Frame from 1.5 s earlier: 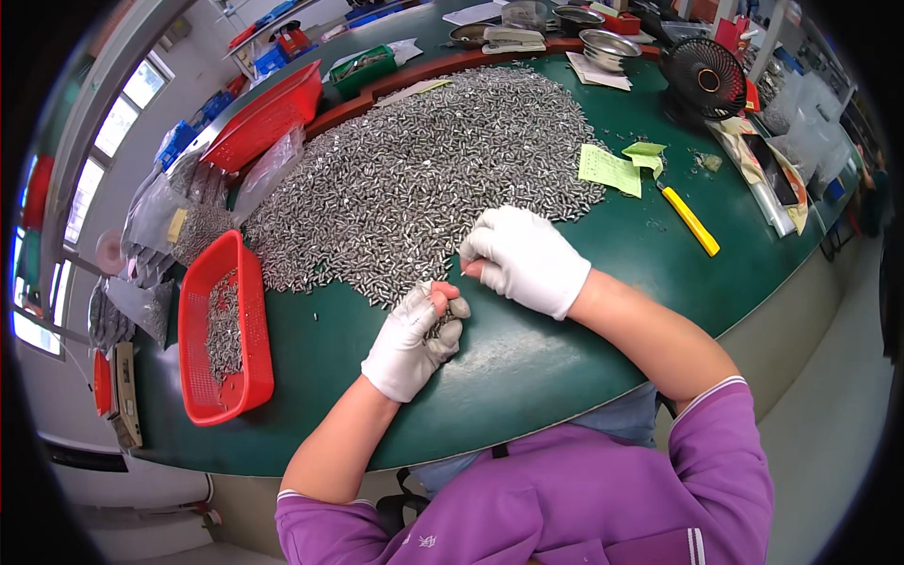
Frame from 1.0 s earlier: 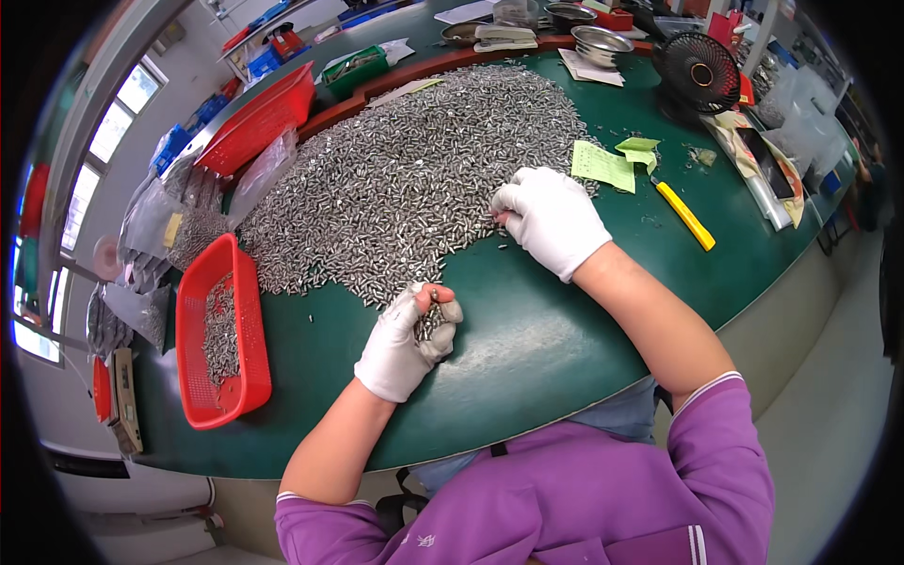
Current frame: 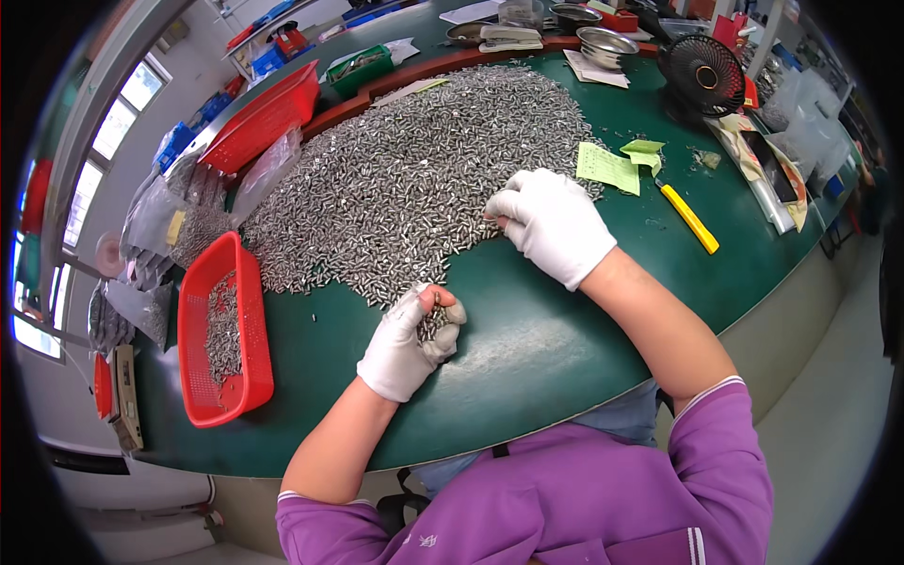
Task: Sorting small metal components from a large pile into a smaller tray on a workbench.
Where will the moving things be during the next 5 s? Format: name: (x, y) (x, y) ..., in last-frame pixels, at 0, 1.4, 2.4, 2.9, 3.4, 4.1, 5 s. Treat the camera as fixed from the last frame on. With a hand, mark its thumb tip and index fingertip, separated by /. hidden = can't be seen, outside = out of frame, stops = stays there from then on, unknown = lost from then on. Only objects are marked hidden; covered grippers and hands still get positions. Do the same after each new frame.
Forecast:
left hand: (425, 291)/(442, 296) (413, 284)/(441, 288) (448, 305)/(459, 302) (431, 293)/(451, 300) (424, 290)/(440, 305) (439, 302)/(450, 296) (418, 290)/(442, 297)
right hand: (504, 219)/(498, 217) (499, 260)/(492, 259) (464, 300)/(458, 284) (495, 235)/(482, 228) (499, 246)/(495, 243) (472, 279)/(471, 265) (491, 262)/(489, 254)

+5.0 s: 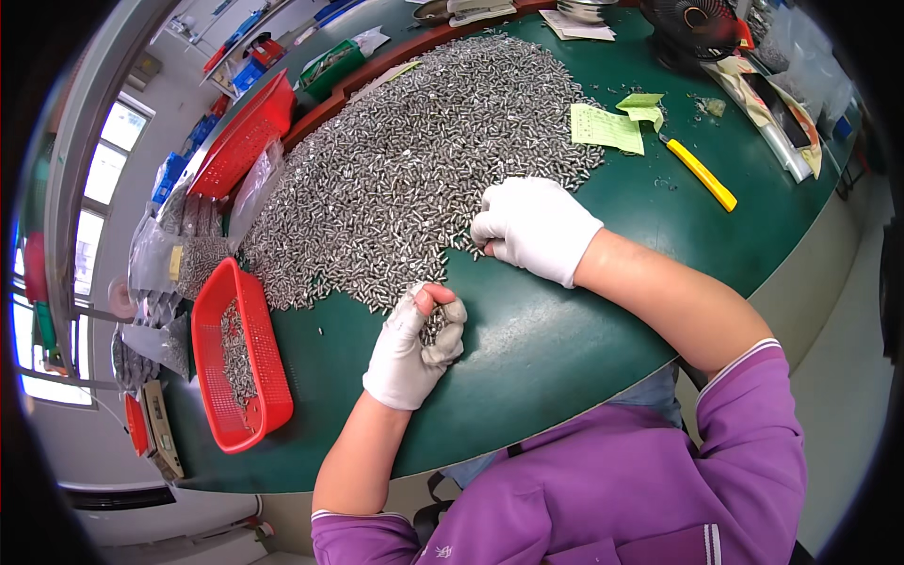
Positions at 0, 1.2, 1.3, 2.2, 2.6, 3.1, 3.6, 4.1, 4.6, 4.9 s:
left hand: (415, 292)/(442, 295) (424, 296)/(448, 295) (423, 299)/(446, 296) (443, 302)/(457, 304) (423, 297)/(445, 307) (428, 301)/(449, 295) (436, 303)/(444, 297) (417, 292)/(442, 294) (437, 297)/(445, 298) (422, 293)/(438, 304)
right hand: (492, 248)/(489, 240) (490, 251)/(489, 242) (491, 249)/(492, 240) (454, 303)/(451, 287) (461, 252)/(456, 244) (481, 260)/(482, 253) (457, 270)/(449, 263) (479, 248)/(481, 242) (456, 296)/(450, 281) (474, 247)/(471, 238)

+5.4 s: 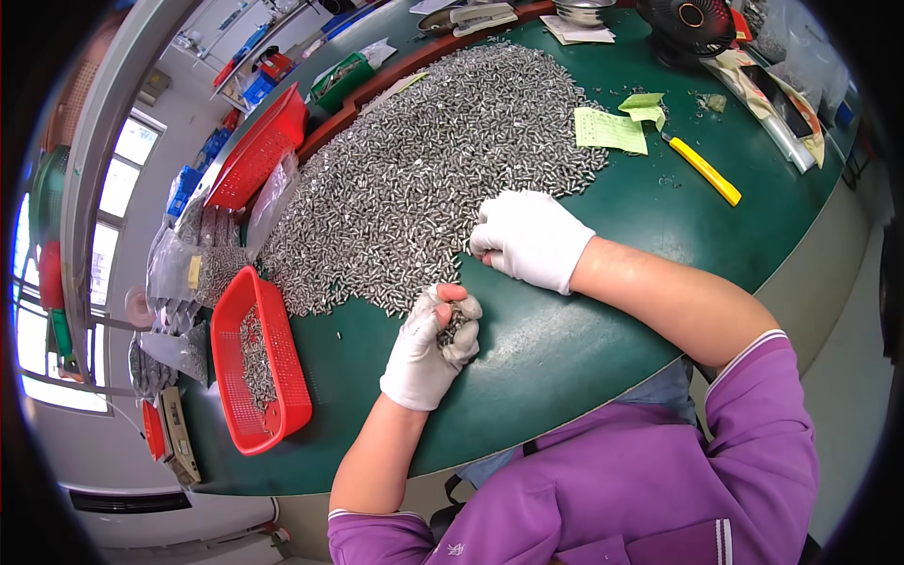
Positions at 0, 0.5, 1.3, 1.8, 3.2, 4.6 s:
right hand: (489, 256)/(489, 250) (468, 285)/(462, 272) (489, 251)/(490, 242) (475, 254)/(467, 246) (491, 252)/(484, 244) (456, 305)/(453, 293)

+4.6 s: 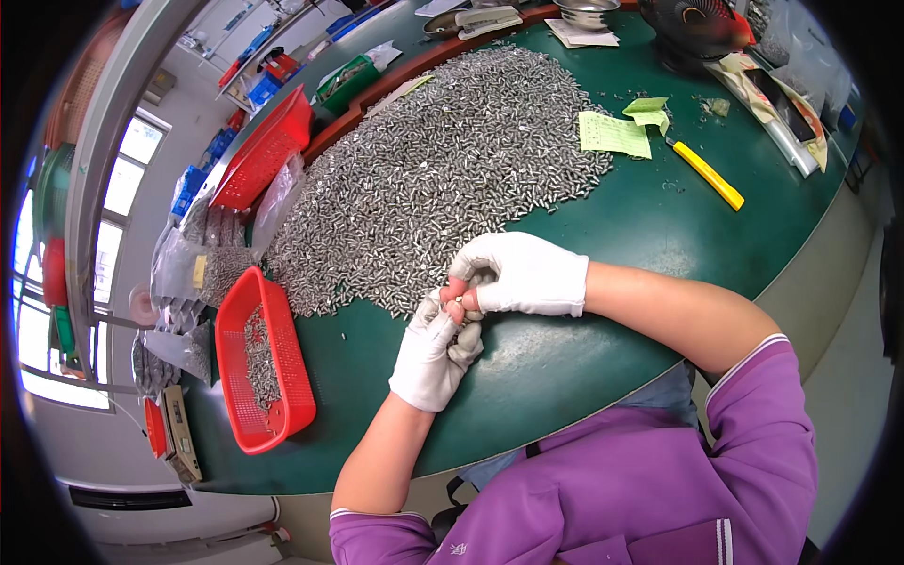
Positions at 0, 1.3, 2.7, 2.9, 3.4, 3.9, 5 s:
handful of small metal pins: (455, 336) (451, 327) (454, 335) (453, 337) (449, 324) (322, 305) hidden
left hand: (454, 302)/(460, 292) (440, 296)/(455, 300) (449, 299)/(459, 297) (451, 302)/(462, 296) (436, 296)/(452, 298) (298, 284)/(298, 285) (398, 202)/(348, 181)
right hand: (460, 307)/(457, 295) (472, 269)/(465, 263) (467, 299)/(461, 287) (466, 299)/(456, 286) (472, 279)/(463, 271) (477, 296)/(470, 291) (405, 372)/(385, 339)

